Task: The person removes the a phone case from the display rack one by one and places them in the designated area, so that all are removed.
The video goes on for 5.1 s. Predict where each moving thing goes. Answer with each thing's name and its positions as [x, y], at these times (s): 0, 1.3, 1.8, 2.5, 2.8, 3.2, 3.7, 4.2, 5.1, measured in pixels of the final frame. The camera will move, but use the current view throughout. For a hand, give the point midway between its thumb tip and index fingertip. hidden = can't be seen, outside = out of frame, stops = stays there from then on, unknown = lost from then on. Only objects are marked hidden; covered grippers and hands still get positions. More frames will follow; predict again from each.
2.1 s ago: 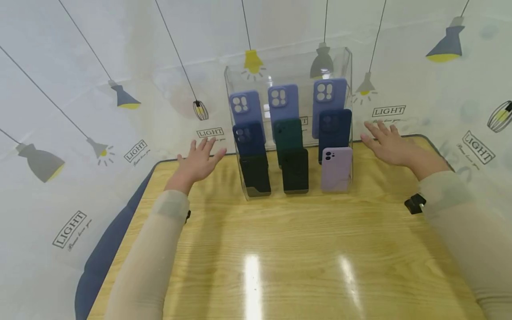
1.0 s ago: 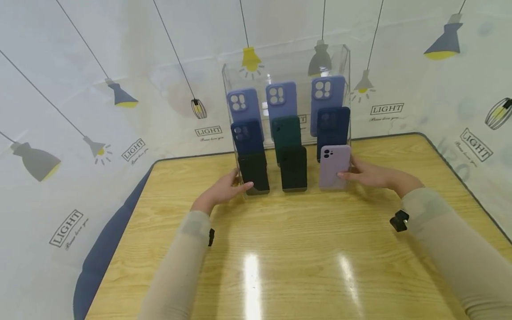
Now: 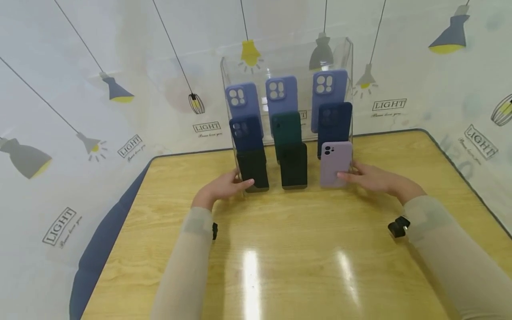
lilac phone case: [335, 164] [335, 164] [335, 164] [330, 169] [326, 170] [317, 158] [270, 190] [253, 225] [242, 223]
right hand: [338, 165] [343, 135] [343, 150] [335, 158] [334, 159] [326, 148] [279, 174] [260, 203] [253, 203]

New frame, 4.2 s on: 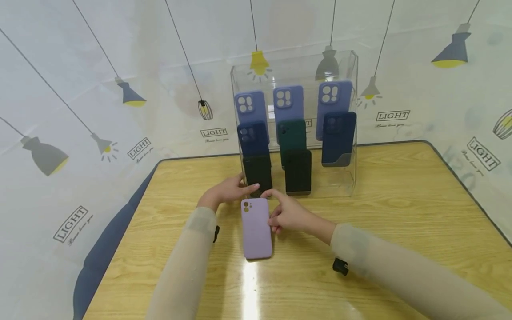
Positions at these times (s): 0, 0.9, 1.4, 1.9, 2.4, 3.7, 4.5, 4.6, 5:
lilac phone case: [257, 228] [246, 227] stops
right hand: [264, 207] [257, 207] [258, 208] [263, 199] [285, 171] [306, 163] [308, 165] [308, 165] [310, 159]

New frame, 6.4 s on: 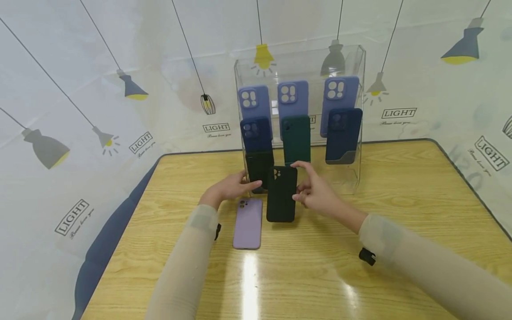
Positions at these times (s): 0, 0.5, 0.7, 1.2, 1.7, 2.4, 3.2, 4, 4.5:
black phone case: [282, 194] [277, 214] [276, 218] [275, 223] stops
right hand: [291, 180] [286, 197] [285, 200] [283, 204] [282, 203] [283, 206] [281, 183] [268, 158] [268, 163]

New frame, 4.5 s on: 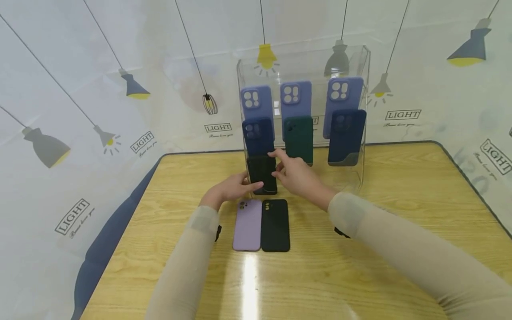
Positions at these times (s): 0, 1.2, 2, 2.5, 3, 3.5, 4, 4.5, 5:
black phone case: [262, 174] [261, 176] [263, 175] [270, 175] [292, 166] [300, 189] [310, 225] [305, 224] [303, 225]
right hand: [270, 164] [271, 166] [273, 166] [281, 167] [304, 162] [313, 175] [315, 203] [312, 205] [310, 208]

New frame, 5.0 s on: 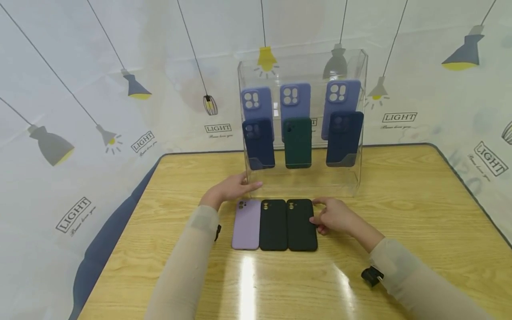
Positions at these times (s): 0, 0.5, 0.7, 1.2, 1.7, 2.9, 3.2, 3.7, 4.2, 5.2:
navy blue phone case: [344, 139] [344, 139] [344, 139] [344, 139] [344, 139] [341, 141] [338, 142] [335, 134] [333, 143] [332, 189]
right hand: [308, 208] [311, 188] [315, 175] [334, 130] [348, 118] [346, 126] [342, 127] [342, 122] [342, 128] [338, 173]

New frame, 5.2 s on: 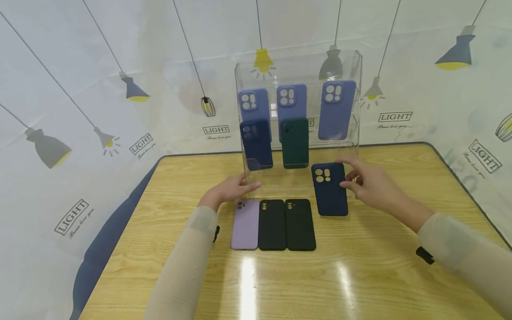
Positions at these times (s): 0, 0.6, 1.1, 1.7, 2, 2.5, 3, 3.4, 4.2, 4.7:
navy blue phone case: [330, 188] [333, 213] [332, 221] stops
right hand: [335, 172] [336, 189] [334, 197] [332, 200] [332, 201] stops

